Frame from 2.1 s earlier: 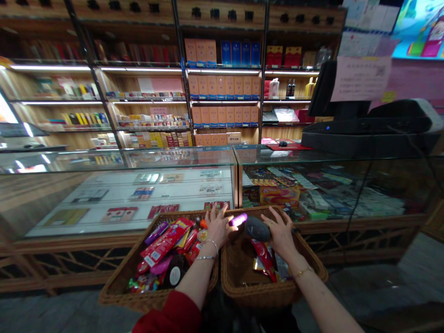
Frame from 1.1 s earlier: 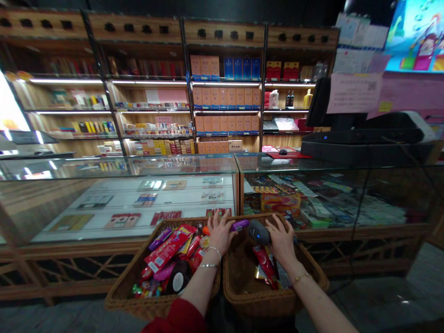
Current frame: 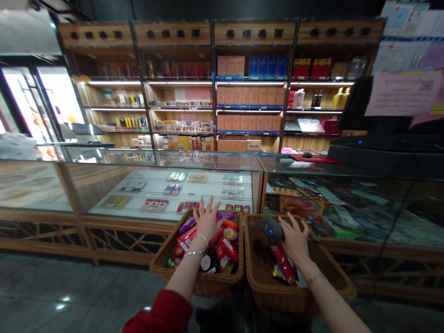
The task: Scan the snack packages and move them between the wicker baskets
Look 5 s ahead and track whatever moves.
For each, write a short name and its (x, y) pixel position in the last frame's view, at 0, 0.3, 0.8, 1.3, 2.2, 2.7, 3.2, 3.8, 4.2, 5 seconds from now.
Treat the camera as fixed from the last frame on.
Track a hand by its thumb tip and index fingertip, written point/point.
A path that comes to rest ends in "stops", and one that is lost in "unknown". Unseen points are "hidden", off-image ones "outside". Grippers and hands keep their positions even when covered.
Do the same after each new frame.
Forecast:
dark gray handheld barcode scanner: (273, 229) (275, 230) (277, 231) (289, 226) (296, 233) (296, 231) (295, 228) (295, 226) (292, 227) (282, 224)
small pink and yellow candy packet: hidden hidden hidden hidden (314, 295) (314, 295) (314, 295) (290, 260) (277, 231) (263, 219)
left hand: (222, 219)/(220, 204) (222, 220)/(215, 207) (222, 221)/(217, 210) (252, 218)/(248, 202) (283, 261)/(279, 250) (292, 286)/(287, 277) (308, 294)/(302, 280) (289, 262)/(288, 251) (276, 226)/(277, 223) (262, 219)/(259, 219)
right hand: (286, 236)/(277, 226) (288, 236)/(280, 229) (290, 238)/(281, 230) (303, 234)/(296, 226) (307, 234)/(302, 232) (307, 232)/(301, 230) (308, 230)/(301, 227) (308, 230)/(301, 225) (307, 230)/(299, 225) (296, 232)/(287, 222)

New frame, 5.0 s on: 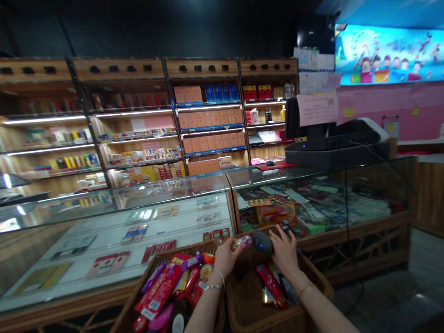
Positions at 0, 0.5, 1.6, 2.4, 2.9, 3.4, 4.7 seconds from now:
dark gray handheld barcode scanner: (262, 243) (262, 246) (261, 251) (261, 253) (261, 253) (262, 247) (257, 246)
small pink and yellow candy packet: (242, 243) (245, 243) (237, 242) (239, 243) (239, 243) (238, 242) (209, 243)
left hand: (241, 245)/(238, 245) (245, 250)/(240, 243) (232, 251)/(232, 239) (232, 251)/(233, 239) (234, 253)/(234, 240) (233, 252)/(233, 239) (205, 254)/(202, 241)
right hand: (276, 247)/(266, 239) (276, 251)/(266, 242) (273, 255)/(264, 248) (272, 255)/(262, 248) (273, 254)/(263, 249) (275, 252)/(266, 244) (267, 249)/(262, 240)

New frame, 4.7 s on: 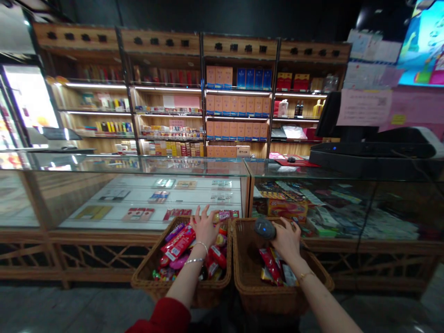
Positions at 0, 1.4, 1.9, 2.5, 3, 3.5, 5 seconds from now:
dark gray handheld barcode scanner: (266, 228) (286, 228) (289, 225) (289, 224) (289, 224) (287, 223) (266, 232)
small pink and yellow candy packet: (221, 216) (214, 228) stops
red and yellow snack packet with white label: hidden (270, 255) (270, 255) (271, 249) (282, 251) (265, 239) (250, 223)
left hand: (218, 223)/(217, 213) (246, 228)/(241, 212) (269, 246)/(266, 228) (281, 269)/(292, 260) (280, 268)/(290, 265) (256, 247)/(261, 228) (242, 233)/(243, 216)
right hand: (274, 233)/(270, 225) (298, 236)/(292, 231) (299, 233)/(295, 228) (300, 231)/(295, 224) (299, 232)/(295, 224) (297, 230)/(292, 225) (277, 236)/(269, 231)

